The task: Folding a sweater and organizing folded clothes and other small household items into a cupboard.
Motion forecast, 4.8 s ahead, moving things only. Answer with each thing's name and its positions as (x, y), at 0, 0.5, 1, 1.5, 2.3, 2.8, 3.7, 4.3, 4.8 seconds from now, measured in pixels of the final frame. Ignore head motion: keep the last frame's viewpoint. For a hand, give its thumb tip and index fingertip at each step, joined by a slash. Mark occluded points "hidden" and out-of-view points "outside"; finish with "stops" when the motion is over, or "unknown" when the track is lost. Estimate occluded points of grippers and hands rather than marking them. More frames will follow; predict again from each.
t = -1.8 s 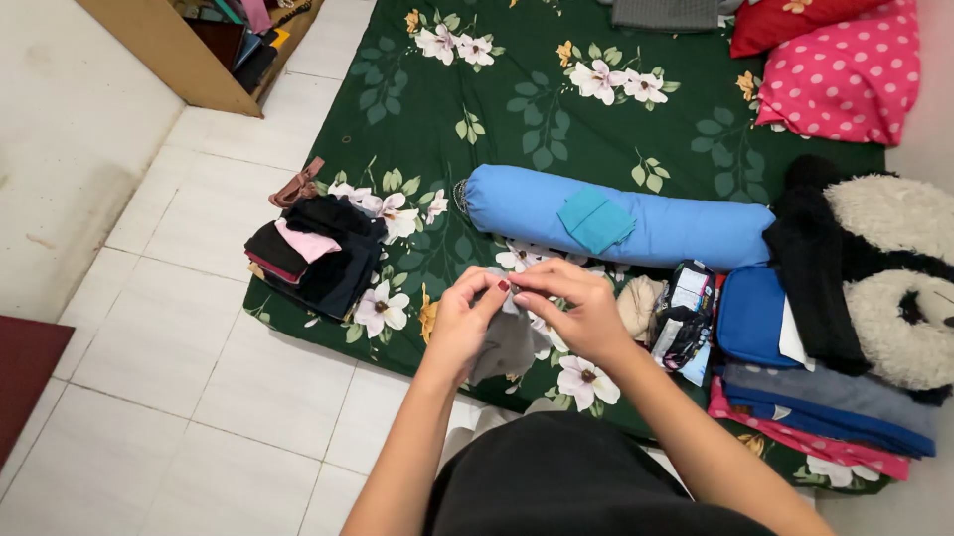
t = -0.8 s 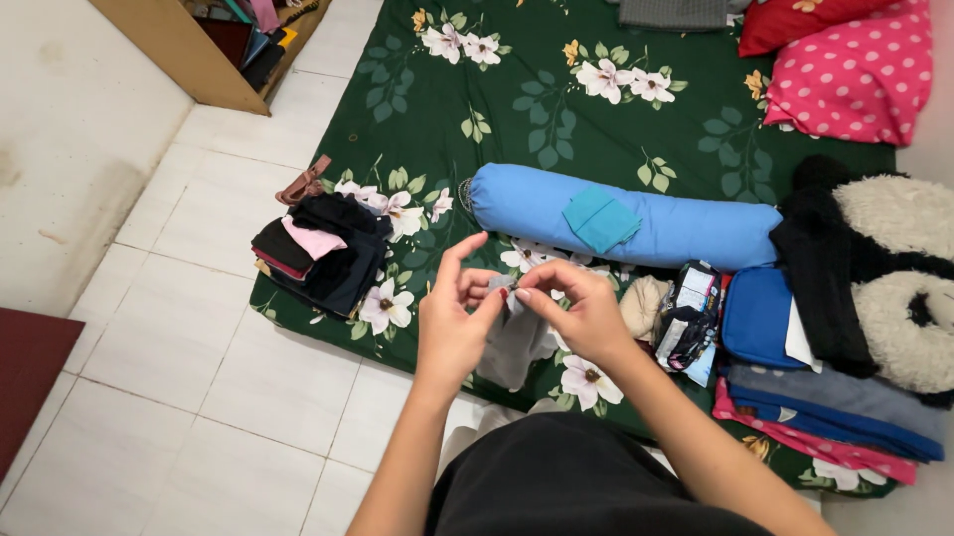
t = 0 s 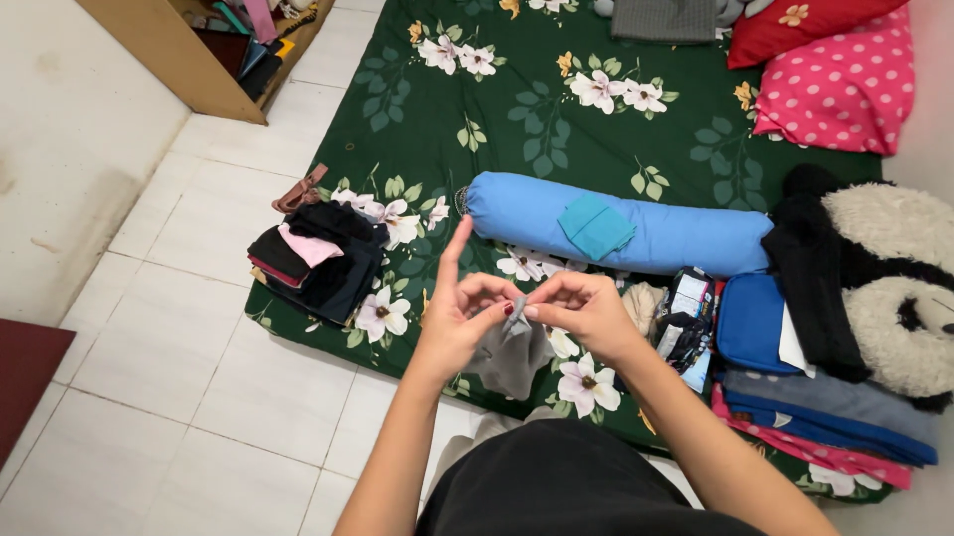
gray buttoned cardigan sweater: (510, 353) (509, 368) (524, 360) (510, 347) (514, 352) (497, 345) (487, 266) (506, 285) (548, 279)
left hand: (509, 306)/(465, 221) (517, 323)/(490, 243) (511, 309)/(508, 237) (510, 296)/(512, 285) (498, 295)/(496, 288) (480, 274)/(475, 268) (450, 220)/(453, 214) (431, 204)/(456, 216) (461, 232)/(487, 236)
right hand: (532, 311)/(533, 304) (535, 327)/(530, 317) (536, 308)/(536, 301) (531, 306)/(530, 295) (521, 298)/(525, 289) (506, 279)/(507, 269) (565, 319)/(549, 307) (545, 234)/(535, 225) (569, 285)/(547, 227)

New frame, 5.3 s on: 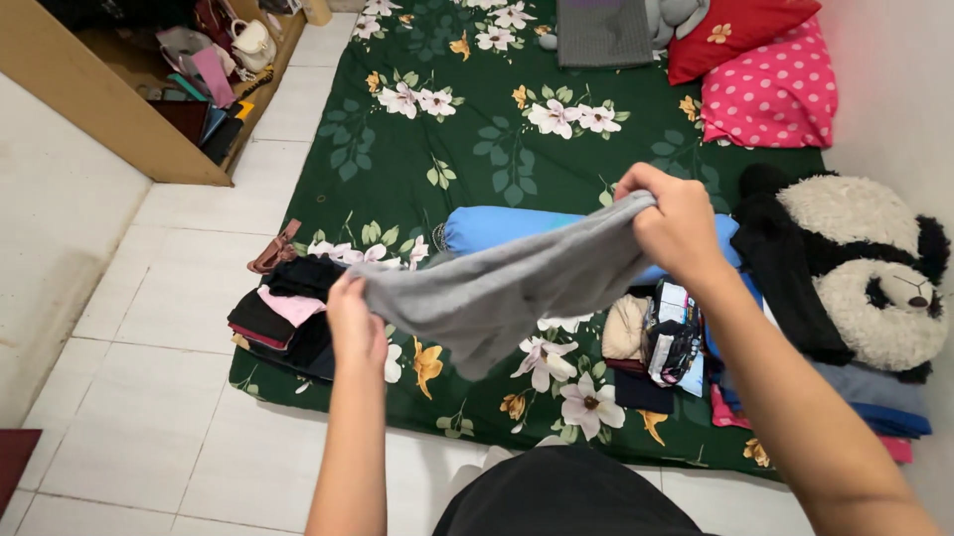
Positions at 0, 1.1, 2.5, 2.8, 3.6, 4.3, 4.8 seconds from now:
gray buttoned cardigan sweater: (499, 289) (521, 289) (479, 285) (520, 272) (523, 274) (497, 261) (566, 297)
left hand: (360, 278)/(361, 262) (428, 244)/(431, 232) (357, 238)/(372, 223) (393, 313)/(396, 296) (394, 241)/(377, 252) (421, 166)/(420, 183) (506, 280)/(501, 286)
right hand: (646, 206)/(623, 193) (616, 217)/(607, 231) (589, 235)/(577, 230) (615, 169)/(619, 160) (644, 171)/(644, 174) (630, 212)/(626, 212) (638, 251)/(636, 247)

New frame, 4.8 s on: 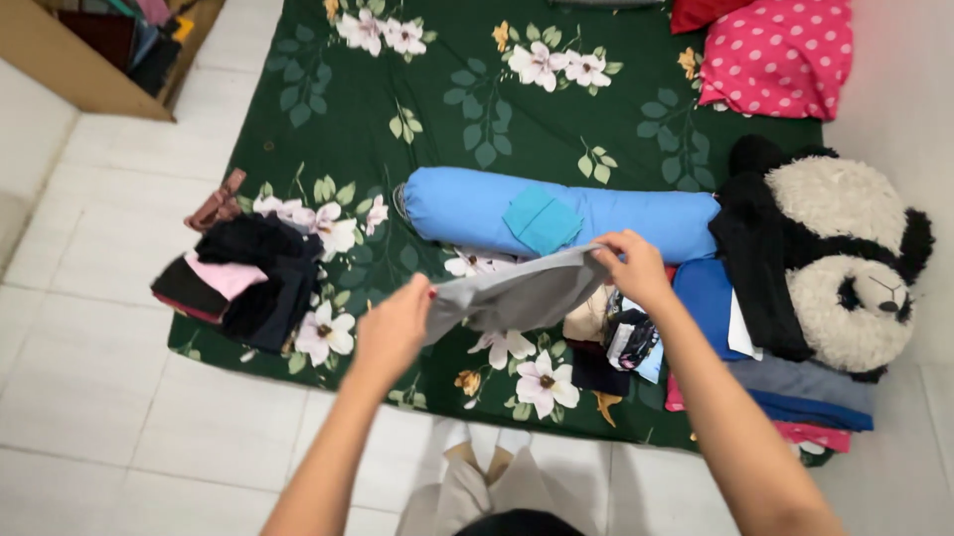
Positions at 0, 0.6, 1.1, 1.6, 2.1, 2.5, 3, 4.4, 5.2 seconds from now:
gray buttoned cardigan sweater: (514, 293) (495, 335) (457, 330) (444, 332) (447, 335) (448, 333) (464, 320) (452, 329) (458, 338)
left hand: (429, 293)/(425, 296) (399, 343)/(408, 345) (355, 360)/(361, 363) (429, 429)/(438, 416) (436, 424)/(432, 391) (405, 433)/(412, 423) (365, 288)/(355, 289) (369, 377)/(363, 372) (376, 374)/(365, 366)
right hand: (592, 255)/(591, 249) (471, 209)/(469, 203) (365, 312)/(360, 304) (459, 419)/(464, 399) (445, 408)/(445, 404) (510, 388)/(508, 377) (540, 333)/(538, 333) (392, 271)/(382, 266) (586, 346)/(580, 352)

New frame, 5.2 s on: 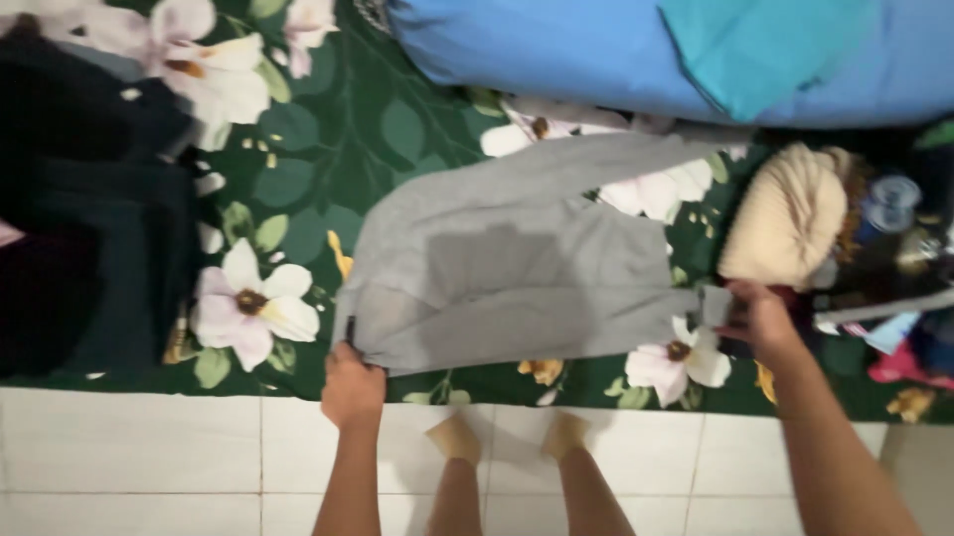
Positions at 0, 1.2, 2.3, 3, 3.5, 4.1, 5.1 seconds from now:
gray buttoned cardigan sweater: (507, 275) (519, 278) (520, 276) (529, 305) (521, 310) (508, 322) (525, 331)
left hand: (372, 365)/(348, 352) (437, 290)/(436, 253) (384, 179)/(376, 183) (403, 347)/(409, 318) (383, 298)/(375, 312) (346, 302)/(345, 301) (446, 382)/(442, 378)
right hand: (744, 284)/(727, 291) (656, 310)/(642, 271) (653, 224)/(661, 221) (697, 263)/(690, 241) (647, 244)/(651, 219) (614, 331)/(623, 322) (748, 400)/(750, 393)

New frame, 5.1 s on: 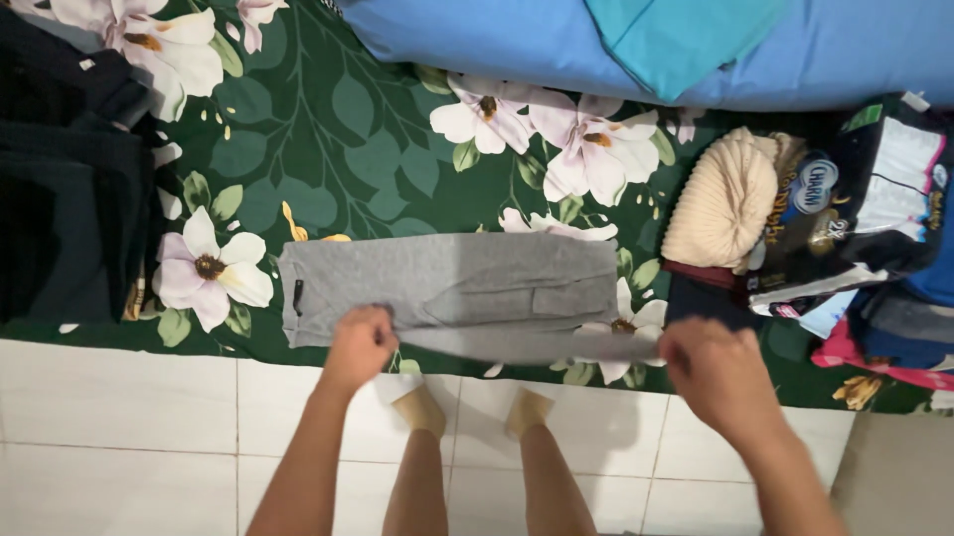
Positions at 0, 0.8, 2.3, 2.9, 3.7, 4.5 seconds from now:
gray buttoned cardigan sweater: (455, 292) (465, 285) (450, 283) (424, 287) (358, 290) (369, 287)
left hand: (389, 344)/(385, 339) (368, 302)/(379, 301) (383, 287)/(403, 278) (502, 291)/(478, 258) (291, 253)/(293, 260) (304, 245)/(302, 247)
right hand: (664, 364)/(666, 357) (628, 343)/(649, 331) (466, 317)/(482, 275) (533, 273)/(562, 260) (413, 281)/(446, 250) (430, 232)/(431, 238)

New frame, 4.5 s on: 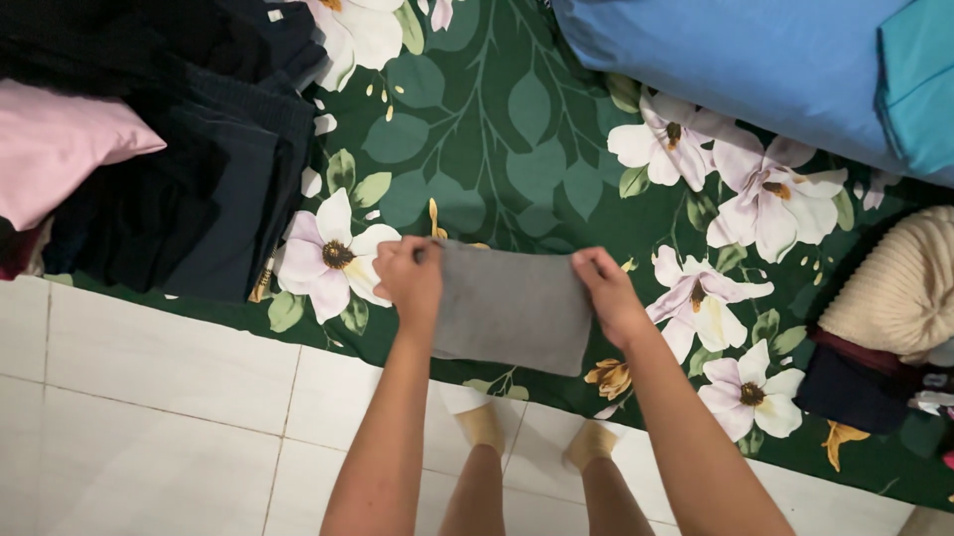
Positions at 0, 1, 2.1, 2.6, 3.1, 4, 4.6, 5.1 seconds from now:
gray buttoned cardigan sweater: (510, 308) outside hidden hidden hidden hidden hidden hidden
left hand: (434, 247)/(430, 248) (658, 201)/(713, 213) unknown

